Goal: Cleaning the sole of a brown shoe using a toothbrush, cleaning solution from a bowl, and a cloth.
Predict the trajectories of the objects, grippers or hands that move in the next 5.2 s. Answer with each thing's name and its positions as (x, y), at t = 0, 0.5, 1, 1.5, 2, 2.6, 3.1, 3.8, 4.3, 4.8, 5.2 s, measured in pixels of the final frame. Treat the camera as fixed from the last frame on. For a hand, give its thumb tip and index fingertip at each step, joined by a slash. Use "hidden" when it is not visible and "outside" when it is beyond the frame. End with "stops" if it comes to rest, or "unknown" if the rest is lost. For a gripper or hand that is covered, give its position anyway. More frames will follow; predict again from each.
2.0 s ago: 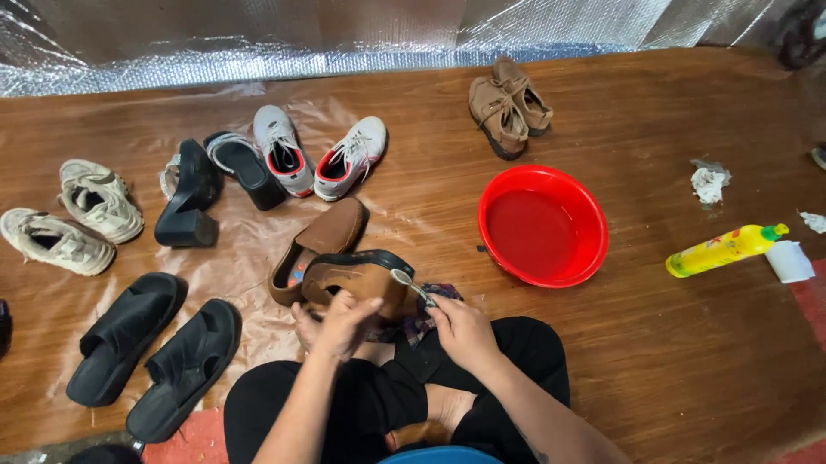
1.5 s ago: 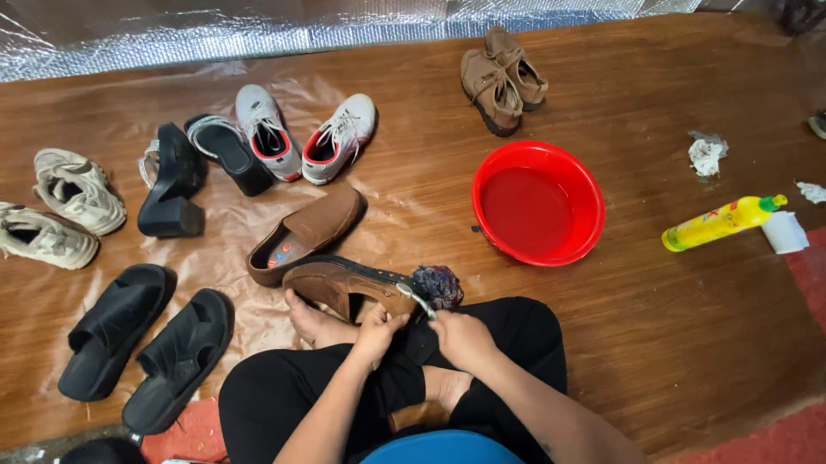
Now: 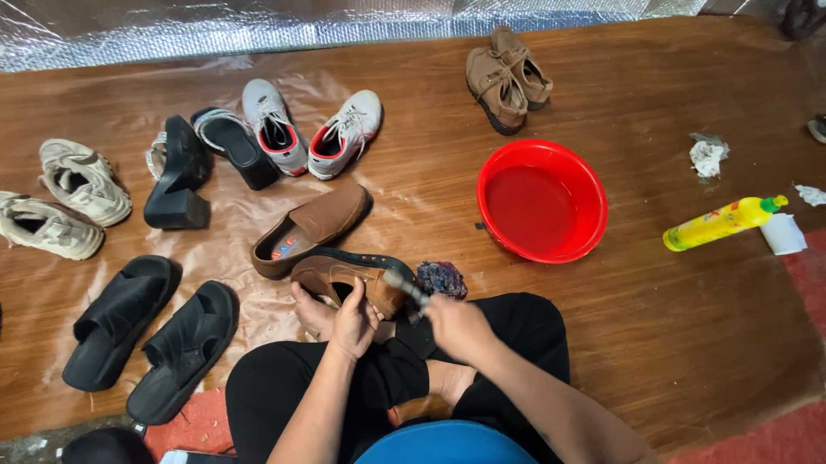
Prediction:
toothbrush: (410, 289) (401, 305) (414, 282) (412, 288) (404, 299) (407, 293) (420, 307) (421, 310) (397, 290) (409, 297) (365, 287)
left hand: (354, 280)/(374, 289) (361, 283)/(375, 293) (365, 279)/(373, 293) (369, 279)/(374, 295) (372, 279)/(377, 293) (383, 289)/(385, 297) (378, 286)/(378, 298) (367, 291)/(378, 291) (343, 265)/(361, 264) (299, 260)/(325, 263) (308, 271)/(315, 278)
right hand: (428, 310)/(436, 316) (420, 324)/(429, 328) (431, 304)/(437, 311) (428, 308)/(436, 314) (424, 318)/(432, 324) (425, 308)/(432, 314) (437, 327)/(447, 340) (439, 335)/(447, 345) (412, 315)/(411, 313) (421, 320)/(420, 312) (383, 309)/(375, 293)

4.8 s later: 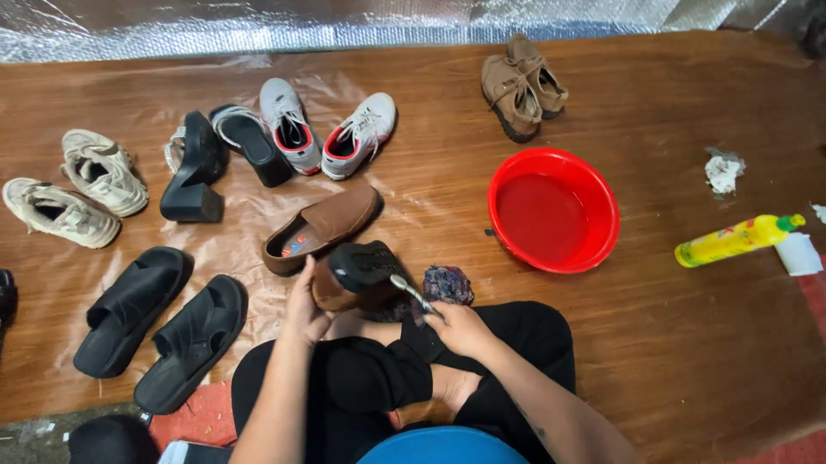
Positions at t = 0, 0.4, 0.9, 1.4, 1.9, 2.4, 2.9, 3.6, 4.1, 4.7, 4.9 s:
toothbrush: (417, 296) (374, 285) (397, 273) (397, 275) (402, 271) (405, 270) (410, 269) (390, 271) (401, 267) (363, 284) (382, 274)
left hand: (310, 256)/(335, 260) (318, 268)/(325, 274) (313, 264)/(318, 274) (314, 261)/(320, 271) (308, 261)/(317, 272) (296, 259)/(312, 267) (298, 257)/(313, 265) (293, 255)/(310, 263) (283, 260)/(309, 260) (282, 262)/(307, 263) (284, 266)/(305, 270)
right hand: (429, 320)/(428, 312) (391, 307)/(384, 291) (408, 301)/(407, 292) (408, 302)/(406, 296) (409, 294)/(408, 290) (415, 293)/(409, 296) (416, 291)/(417, 289) (401, 301)/(396, 293) (402, 296)/(399, 298) (372, 327)/(375, 327) (394, 310)/(399, 316)

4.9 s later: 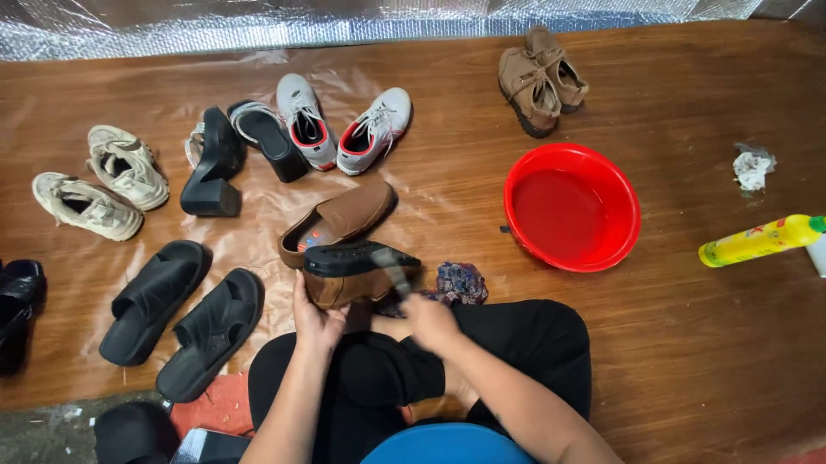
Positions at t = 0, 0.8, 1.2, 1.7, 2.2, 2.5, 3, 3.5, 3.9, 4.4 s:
brown leather loafer: (357, 271) (369, 278) (380, 283) (373, 281) (369, 295) (372, 300) (380, 312) stops
toothbrush: (395, 273) (368, 296) (424, 265) (400, 283) (414, 279) (383, 298) (379, 308) (422, 290) (416, 289) (424, 293)
left hand: (298, 264)/(319, 267) (311, 263)/(322, 269) (329, 270)/(318, 270) (320, 272)/(322, 272) (293, 264)/(320, 274) (305, 266)/(327, 280) (317, 276)/(341, 294) (319, 271)/(341, 290) (333, 275)/(344, 293) (358, 343)/(333, 295)
right hand: (406, 309)/(411, 315) (401, 329)/(388, 308) (438, 288)/(435, 275) (426, 304)/(416, 292) (441, 306)/(432, 295) (416, 326)/(404, 316) (406, 335)/(399, 326) (445, 311)/(442, 303) (437, 308)/(436, 303) (442, 311)/(444, 306)

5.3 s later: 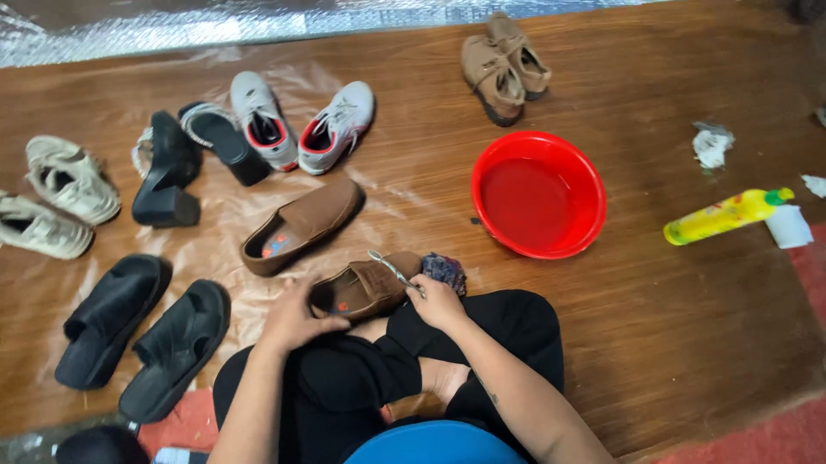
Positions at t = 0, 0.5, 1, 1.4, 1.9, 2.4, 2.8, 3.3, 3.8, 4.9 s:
brown leather loafer: (365, 289) (356, 283) (358, 282) (357, 284) (358, 284) (346, 286) (351, 276) (348, 273) (359, 261) (346, 266)
toothbrush: (395, 271) (408, 261) (403, 262) (382, 267) (388, 265) (398, 258) (379, 274) (389, 260) (405, 244) (373, 266)
left hand: (347, 323)/(319, 272) (331, 321)/(313, 283) (331, 327)/(315, 287) (331, 328)/(314, 286) (331, 330)/(313, 287) (359, 308)/(356, 303) (351, 272)/(342, 275) (344, 268)/(336, 258) (342, 290)/(331, 252) (331, 293)/(289, 258)
right hand: (410, 290)/(409, 287) (426, 284)/(420, 277) (419, 285)/(413, 274) (406, 291)/(397, 276) (405, 288)/(398, 275) (404, 278)/(407, 276) (395, 295)/(394, 296) (405, 282)/(405, 278) (417, 268)/(417, 275) (400, 283)/(403, 281)

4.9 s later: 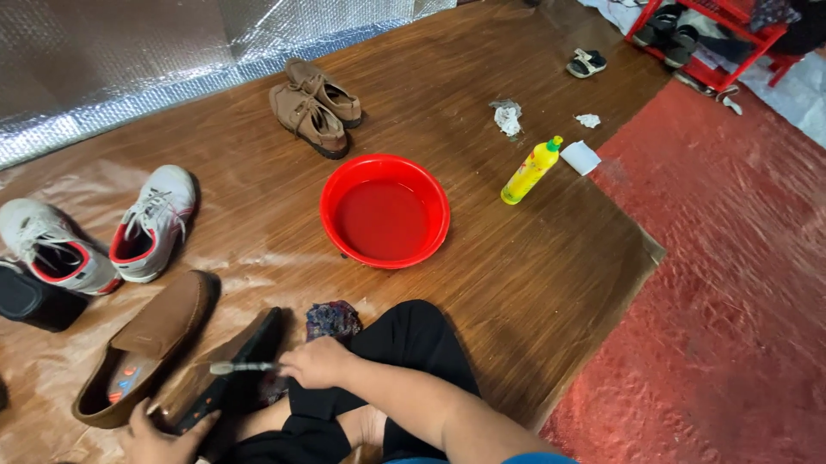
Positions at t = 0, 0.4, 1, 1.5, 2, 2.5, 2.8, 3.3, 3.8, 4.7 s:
brown leather loafer: (222, 378) (236, 368) (245, 365) (247, 365) (240, 368) (218, 379) (230, 373) (233, 376) stops
toothbrush: (246, 367) (242, 372) (275, 326) (271, 325) (250, 361) (249, 373) (240, 397) (273, 346) (279, 359) (295, 330)
left hand: (213, 418)/(143, 404) (201, 405)/(174, 410) (192, 393)/(192, 412) (194, 394)/(193, 407) (191, 393)/(181, 413) (201, 408)/(155, 408) (214, 438)/(166, 407) (214, 447)/(170, 409) stops
right hand: (284, 370)/(288, 365) (278, 380)/(290, 373) (298, 354)/(294, 359) (292, 350)/(305, 356) (279, 371)/(292, 374) (282, 379)/(292, 384) (279, 391)/(266, 382) (305, 352)/(293, 346) (310, 354)/(299, 348) (312, 331)/(317, 326)

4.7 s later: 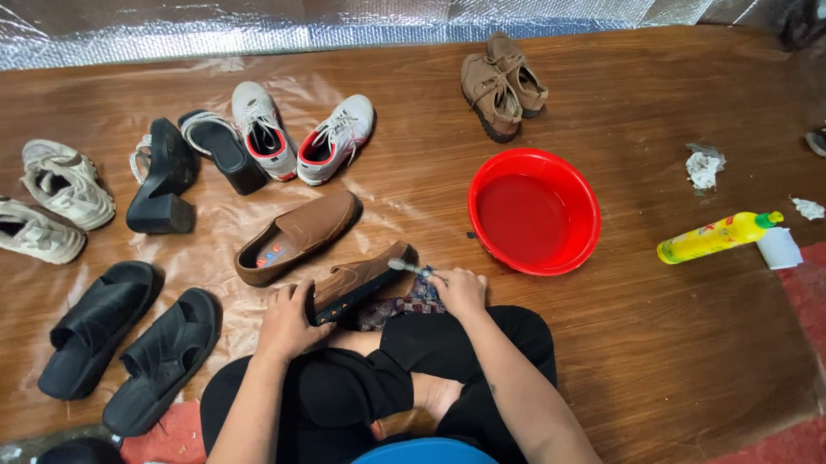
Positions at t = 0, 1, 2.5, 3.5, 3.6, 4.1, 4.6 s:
brown leather loafer: (361, 284) (345, 293) (346, 277) (348, 277) (355, 277) (355, 282) (350, 284)
toothbrush: (416, 269) (418, 261) (379, 264) (398, 257) (417, 257) (413, 259) (483, 224)
left hand: (331, 330)/(309, 282) (379, 279)/(377, 257) (336, 296)/(302, 269) (342, 305)/(311, 273) (345, 311)/(320, 279) (343, 318)/(322, 287) (341, 314)/(317, 288)
right hand: (430, 277)/(433, 275) (429, 279)/(432, 277) (400, 294)/(393, 276) (416, 286)/(411, 268) (423, 282)/(423, 270) (419, 283)/(418, 274) (473, 255)/(481, 245)

